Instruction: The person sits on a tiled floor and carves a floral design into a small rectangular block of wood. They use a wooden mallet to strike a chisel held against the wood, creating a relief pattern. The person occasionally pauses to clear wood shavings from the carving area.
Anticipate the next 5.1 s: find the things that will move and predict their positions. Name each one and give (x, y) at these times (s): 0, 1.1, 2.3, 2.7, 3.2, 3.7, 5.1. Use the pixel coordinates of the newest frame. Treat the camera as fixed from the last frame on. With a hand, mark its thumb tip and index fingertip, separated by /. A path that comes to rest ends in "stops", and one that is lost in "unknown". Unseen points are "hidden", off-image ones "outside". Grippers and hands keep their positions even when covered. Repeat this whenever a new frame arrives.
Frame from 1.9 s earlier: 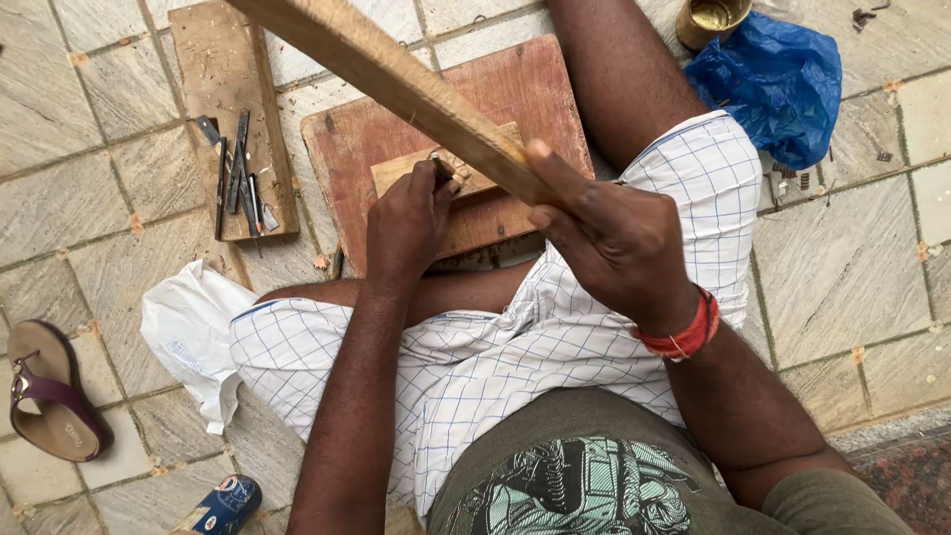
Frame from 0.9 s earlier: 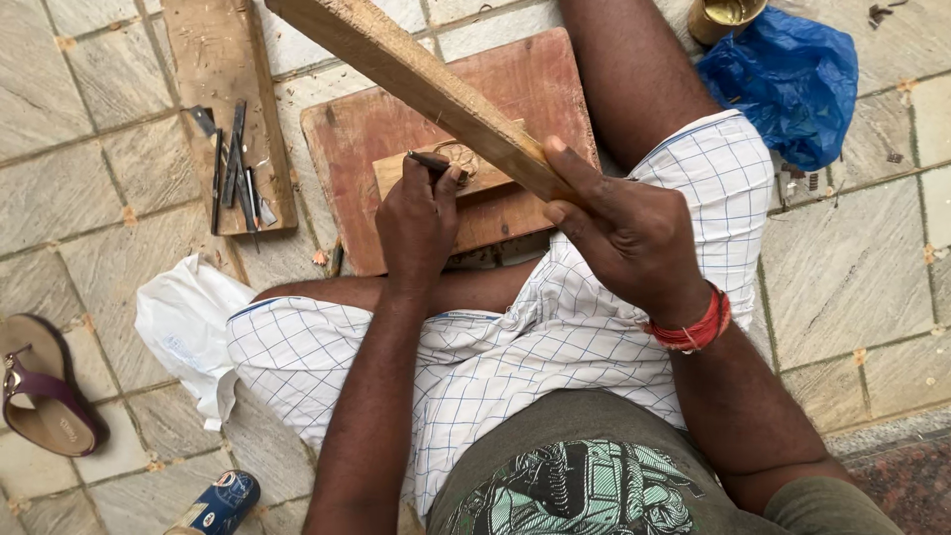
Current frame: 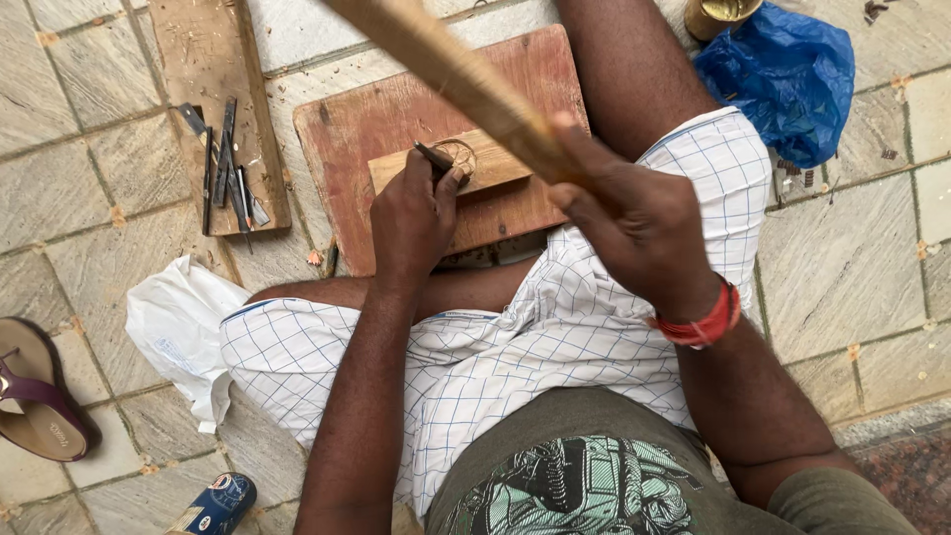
long wooden mallet stick: (453, 74) (415, 141) (369, 115) (402, 152) (410, 114) (584, 80) (292, 116)
dark metal carving chisel: (438, 160) (448, 177) (440, 175) (446, 182) (444, 166) (428, 160) hidden
left hand: (458, 174)/(438, 168) (464, 179)/(439, 155) (460, 177)/(437, 165) (461, 178)/(444, 172) (462, 168)/(443, 163) (444, 151)/(443, 149) (462, 158)/(445, 155)
right hand: (552, 193)/(558, 122) (535, 217)/(509, 169) (528, 214)/(511, 155) (532, 208)/(490, 171) (545, 200)/(532, 146) (629, 178)/(651, 110) (512, 216)/(486, 156)

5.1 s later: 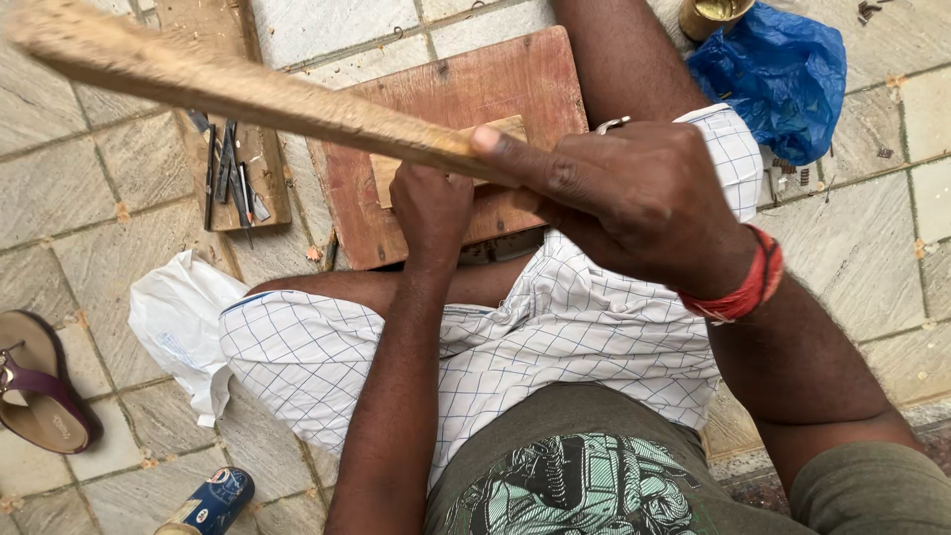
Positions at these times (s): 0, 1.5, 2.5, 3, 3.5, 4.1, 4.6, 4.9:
long wooden mallet stick: (290, 104) (347, 90) (596, 74) (564, 82) (299, 172) (354, 130) (389, 142) (437, 116)
dark metal carving chisel: hidden (446, 149) (399, 155) (430, 133) (457, 136) (453, 132) (450, 129) (448, 127)
left hand: (460, 155)/(443, 152) (461, 147)/(451, 168) (433, 141)/(421, 141) (442, 138)/(433, 121) (468, 142)/(457, 128) (466, 131)/(450, 113) (466, 133)/(462, 122) (461, 130)/(449, 116)
right hand: (510, 209)/(485, 146) (524, 172)/(495, 116) (629, 160)/(641, 107) (611, 179)/(627, 122) (516, 228)/(495, 195) (511, 202)/(483, 160) (527, 200)/(492, 162) (543, 196)/(529, 153)

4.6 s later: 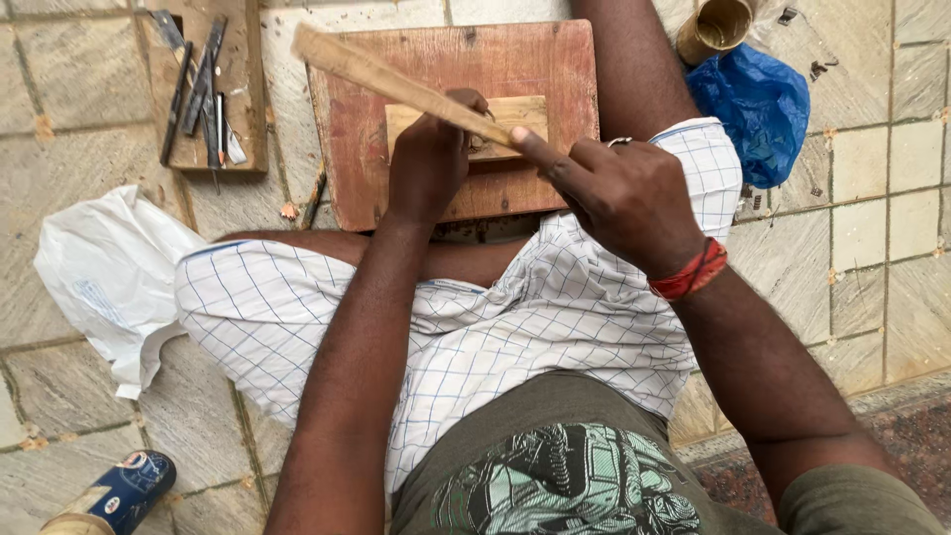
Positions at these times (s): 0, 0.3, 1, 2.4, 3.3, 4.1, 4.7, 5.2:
long wooden mallet stick: (416, 95) (509, 69) (507, 70) (481, 72) (500, 76) (611, 93) (504, 67) (412, 67)
dark metal carving chisel: (459, 102) (458, 99) (463, 90) hidden hidden (423, 81) (443, 101) (427, 93)
left hand: (470, 111)/(472, 98) (469, 105)/(464, 87) (468, 101)/(464, 74) (475, 101)/(477, 64) (487, 114)/(484, 100) (436, 95)/(430, 78) (439, 106)/(436, 91) (434, 113)/(428, 80)
right hand: (544, 182)/(525, 136) (591, 172)/(608, 121) (592, 177)/(613, 132) (556, 171)/(561, 117) (579, 181)/(587, 130) (633, 189)/(664, 137) (550, 177)/(571, 127) (533, 193)/(534, 152)

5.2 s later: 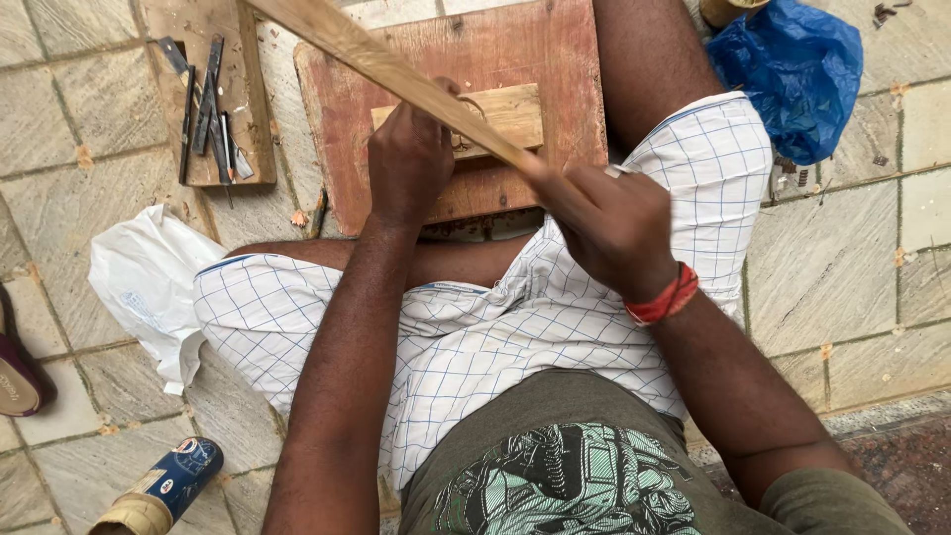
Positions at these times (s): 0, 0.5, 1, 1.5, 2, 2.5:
long wooden mallet stick: (398, 79) (595, 79) (431, 62) (532, 72) (572, 66) (545, 65)
right hand: (536, 192)/(527, 153) (623, 176)/(653, 113) (543, 192)/(538, 143) (584, 187)/(618, 138) (613, 179)/(652, 115) (601, 194)/(643, 131)

